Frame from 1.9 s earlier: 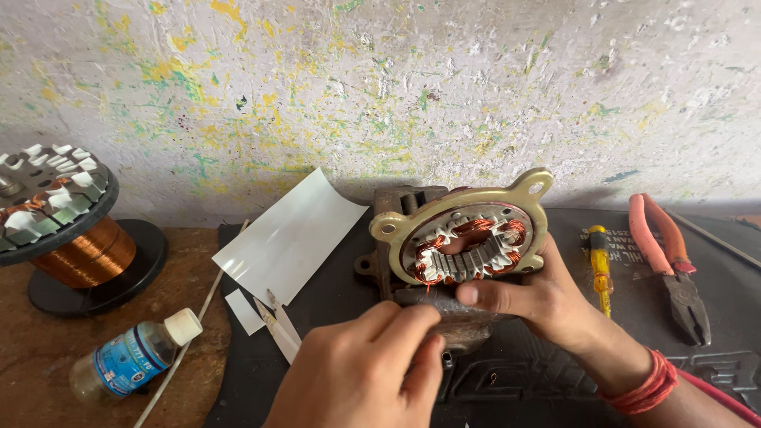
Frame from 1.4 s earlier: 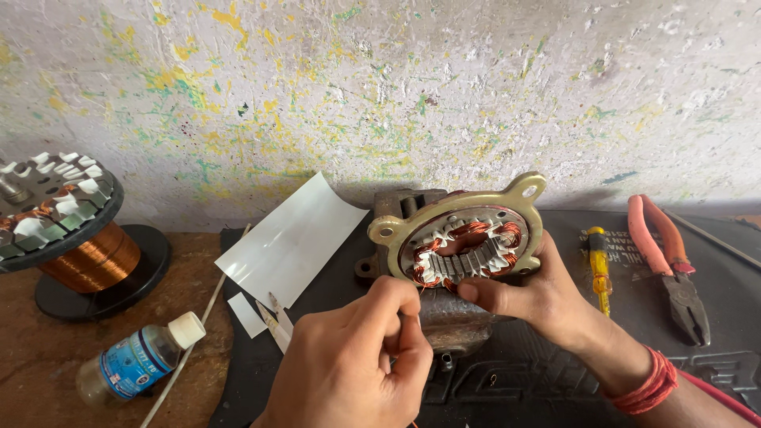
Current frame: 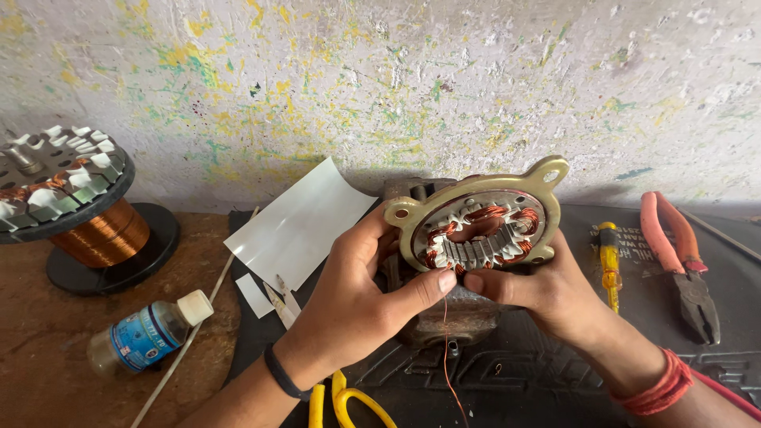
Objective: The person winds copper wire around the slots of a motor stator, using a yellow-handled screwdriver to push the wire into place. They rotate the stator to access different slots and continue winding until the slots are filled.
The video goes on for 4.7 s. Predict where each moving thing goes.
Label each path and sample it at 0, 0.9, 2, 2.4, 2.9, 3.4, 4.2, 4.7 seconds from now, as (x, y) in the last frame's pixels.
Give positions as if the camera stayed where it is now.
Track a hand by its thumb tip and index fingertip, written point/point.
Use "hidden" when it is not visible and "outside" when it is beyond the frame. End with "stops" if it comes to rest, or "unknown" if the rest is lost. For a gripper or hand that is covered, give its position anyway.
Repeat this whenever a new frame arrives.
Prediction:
thin copper wire strand: (446, 351) (426, 358) (416, 354) (432, 366) (428, 384) (420, 389) (459, 395) (516, 359)
left hand: (448, 279)/(441, 229) (449, 271)/(443, 226) (442, 284)/(440, 225) (454, 273)/(449, 218) (450, 264)/(421, 209) (436, 295)/(446, 290) outside (449, 368)/(482, 341)
right hand: (475, 279)/(460, 230) (471, 280)/(458, 226) (603, 234)/(580, 240) (457, 333)/(444, 318) (453, 377)/(430, 345) (465, 378)/(454, 376) (602, 227)/(603, 215) (499, 294)/(489, 269)

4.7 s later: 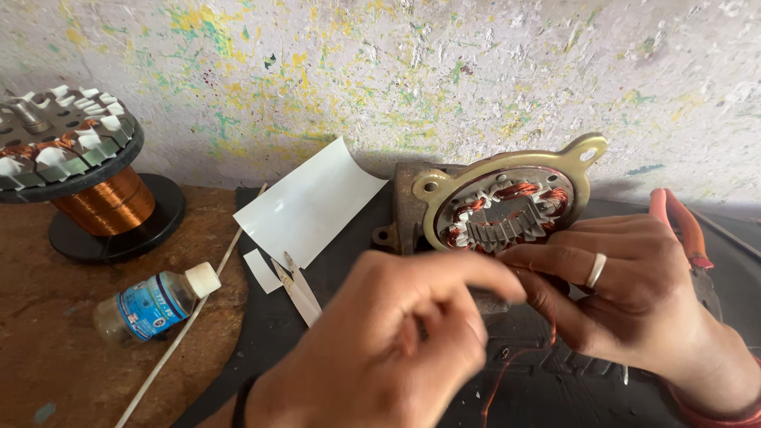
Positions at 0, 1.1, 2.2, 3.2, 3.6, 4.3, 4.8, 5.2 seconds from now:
thin copper wire strand: (535, 339) (542, 299) (437, 404) (444, 385) (438, 391) (452, 378) (443, 381) (459, 349)
left hand: (477, 341)/(507, 318) (463, 319)/(483, 268) (510, 283)/(508, 303) (484, 260)/(486, 295) (488, 268)/(478, 319) (480, 253)/(472, 312) (472, 268)/(450, 325) (456, 262)/(395, 239)
right hand: (519, 275)/(512, 250) (498, 233)/(507, 214) (609, 198)/(662, 151) (512, 256)/(494, 210) (498, 248)/(495, 210) (492, 255)/(485, 210) (489, 258)/(483, 213) (490, 255)/(486, 202)

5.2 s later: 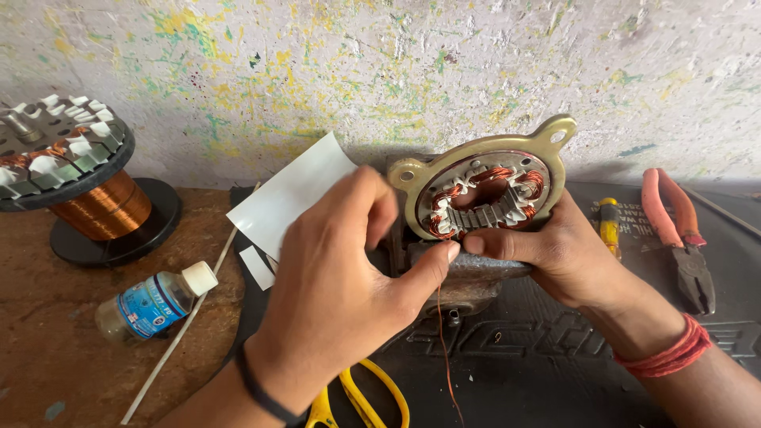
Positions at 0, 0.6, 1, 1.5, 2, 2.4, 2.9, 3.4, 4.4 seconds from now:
thin copper wire strand: (442, 333) (425, 332) (429, 330) (443, 332) (429, 330) (431, 337) (438, 328) (445, 341) (499, 326)
left hand: (438, 248)/(378, 229) (451, 244)/(443, 189) (451, 251)/(450, 198) (454, 241)/(456, 192) (447, 239)/(452, 197) (448, 237)/(453, 199) (446, 240)/(449, 206) (446, 240)/(450, 205) (452, 249)/(452, 201)
right hand: (474, 242)/(469, 189) (470, 247)/(464, 204) (479, 256)/(467, 207) (560, 244)/(560, 243) (448, 292)/(438, 275) (455, 302)/(437, 285) (439, 409)/(453, 385) (463, 300)/(456, 283) (550, 239)/(541, 212)

